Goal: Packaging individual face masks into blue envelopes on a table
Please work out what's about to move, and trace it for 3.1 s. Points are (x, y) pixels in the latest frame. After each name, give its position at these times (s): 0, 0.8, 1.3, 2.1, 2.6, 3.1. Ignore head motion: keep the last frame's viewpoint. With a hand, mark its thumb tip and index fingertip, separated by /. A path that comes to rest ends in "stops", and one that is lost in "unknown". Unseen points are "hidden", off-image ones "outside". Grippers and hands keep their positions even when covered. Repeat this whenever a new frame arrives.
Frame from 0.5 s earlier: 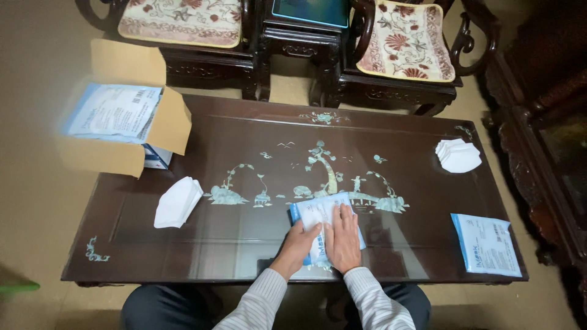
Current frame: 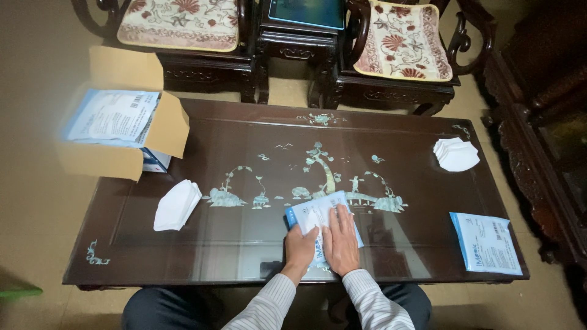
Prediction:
blue and white mask envelope: (323, 225) (323, 226) (362, 222) (395, 220) stops
white folded face mask: (174, 206) (174, 206) (174, 206) (177, 203) (177, 204) (192, 199)
left hand: (315, 228)/(314, 225) (312, 230)/(311, 224) (273, 225)/(273, 217) (178, 217)/(159, 208) (177, 218)/(159, 208) (193, 212)/(188, 208)
right hand: (325, 230)/(331, 209) (317, 232)/(322, 210) (349, 224)/(361, 207) (382, 220)/(393, 209) (381, 222)/(393, 209) (385, 220)/(406, 207)

